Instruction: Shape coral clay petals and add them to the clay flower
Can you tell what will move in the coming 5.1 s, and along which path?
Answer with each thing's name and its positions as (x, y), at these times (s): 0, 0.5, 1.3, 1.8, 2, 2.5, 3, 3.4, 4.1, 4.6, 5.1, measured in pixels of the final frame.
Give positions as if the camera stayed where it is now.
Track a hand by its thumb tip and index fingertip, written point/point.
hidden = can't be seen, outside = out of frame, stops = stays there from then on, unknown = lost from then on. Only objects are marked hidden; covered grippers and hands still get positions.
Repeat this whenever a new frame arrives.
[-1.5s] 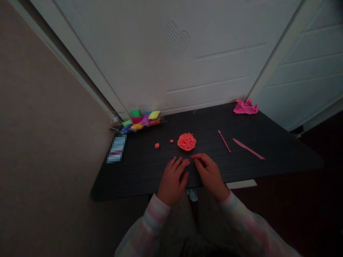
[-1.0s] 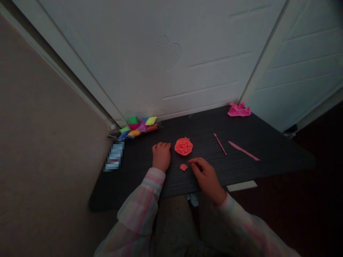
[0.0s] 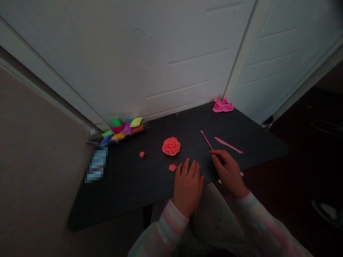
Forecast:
pink plastic clay knife: (229, 145) (229, 145) (227, 145) (207, 167) (206, 168) (206, 170) (208, 172) (208, 173) (208, 169) (207, 171) (208, 173)
left hand: (204, 176)/(201, 165) (210, 179)/(201, 165) (199, 169)/(202, 167) (197, 168)/(200, 170) (197, 168)/(200, 170) (196, 168)/(199, 166) (194, 168)/(199, 164) (194, 167)/(200, 164) (196, 169)/(198, 170) stops
right hand: (213, 155)/(209, 154) (214, 155)/(209, 154) (226, 143)/(225, 145) (206, 172)/(199, 165) (207, 173)/(199, 166) (207, 175)/(200, 170) (206, 176)/(200, 170) (206, 176)/(200, 171) (208, 173)/(201, 166) (206, 175)/(201, 170) (206, 176)/(200, 171)

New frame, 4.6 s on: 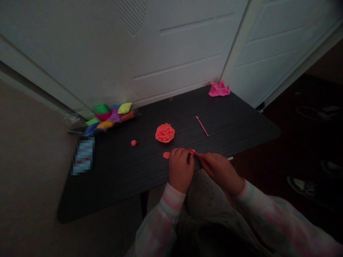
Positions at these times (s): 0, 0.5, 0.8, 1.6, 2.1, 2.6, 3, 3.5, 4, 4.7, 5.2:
pink plastic clay knife: (201, 157) (202, 159) (200, 157) (200, 141) (196, 146) (199, 143) (200, 143) (199, 148) (203, 143) stops
left hand: (191, 155)/(194, 154) (192, 154)/(194, 155) (192, 154)/(193, 155) (192, 152)/(192, 152) (188, 152)/(190, 149) (188, 153)/(190, 151) (191, 155)/(190, 148) (191, 154)/(194, 150) (129, 141)/(128, 138) (129, 141)/(128, 141) (131, 144)/(131, 143)
right hand: (201, 161)/(195, 156) (200, 161)/(194, 157) (199, 160)/(193, 157) (201, 143)/(195, 142) (192, 152)/(186, 146) (192, 147)/(190, 144) (193, 147)/(190, 145) (193, 152)/(187, 149) (195, 146)/(191, 148) (196, 144)/(193, 145) (197, 144)/(193, 145)

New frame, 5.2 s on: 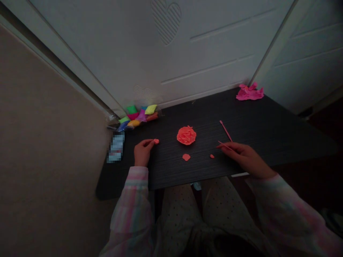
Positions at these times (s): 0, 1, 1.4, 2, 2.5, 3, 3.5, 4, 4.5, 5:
pink plastic clay knife: (229, 148) (220, 140) (217, 143) (215, 143) (214, 144) (218, 147) stops
left hand: (154, 141)/(154, 141) (158, 142)/(161, 141) (163, 146)/(163, 143) (163, 150)/(159, 141) (177, 160)/(173, 147) (198, 183)/(191, 160) (184, 159)/(188, 159) (178, 161)/(182, 158) (180, 159)/(181, 156) (179, 160)/(182, 160)
right hand: (221, 149)/(216, 150) (220, 142)/(215, 137) (217, 144)/(213, 139) (216, 143)/(212, 141) (220, 143)/(214, 142) (221, 144)/(218, 142) (226, 141)/(221, 139) (182, 162)/(179, 160) (178, 159)/(180, 161) (183, 159)/(180, 158)

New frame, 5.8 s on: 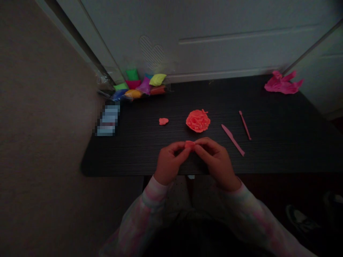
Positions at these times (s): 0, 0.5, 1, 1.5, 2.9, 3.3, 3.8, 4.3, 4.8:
flat coral clay petal: (190, 144) (191, 145) (191, 145) (192, 145) (189, 148) (188, 148) (189, 150) (191, 152) (190, 153)
right hand: (194, 146)/(192, 147) (194, 145)/(192, 148) (195, 145)/(193, 147) (195, 144)/(193, 145) (191, 148)/(189, 150) (191, 148)/(190, 151) (191, 148)/(190, 150) (192, 149)/(193, 151) (190, 151)/(192, 154)

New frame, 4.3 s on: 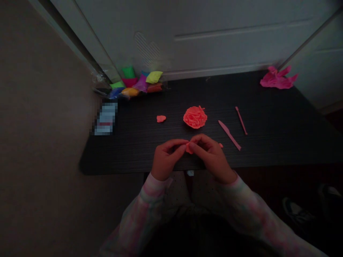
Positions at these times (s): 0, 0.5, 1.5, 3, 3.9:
flat coral clay petal: (189, 148) (188, 149) (187, 146) (187, 145) (184, 142)

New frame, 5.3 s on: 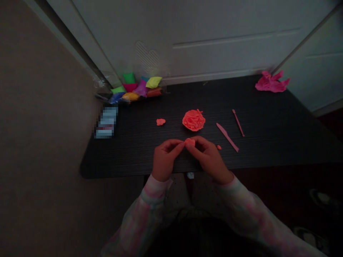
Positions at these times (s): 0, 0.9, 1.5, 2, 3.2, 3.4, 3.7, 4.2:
left hand: (184, 144)/(184, 143) (186, 147)/(186, 146) (185, 146)/(186, 145) (184, 146)/(185, 145) (186, 147)/(186, 146) (187, 148)/(187, 146) (182, 145)/(184, 144) (190, 149)/(191, 145)
right hand: (186, 145)/(185, 146) (188, 145)/(188, 146) (187, 145)/(187, 147) (187, 146)/(187, 146) (188, 145)/(188, 146) (189, 144)/(188, 145) (193, 140)/(189, 137) (233, 150)/(229, 147)

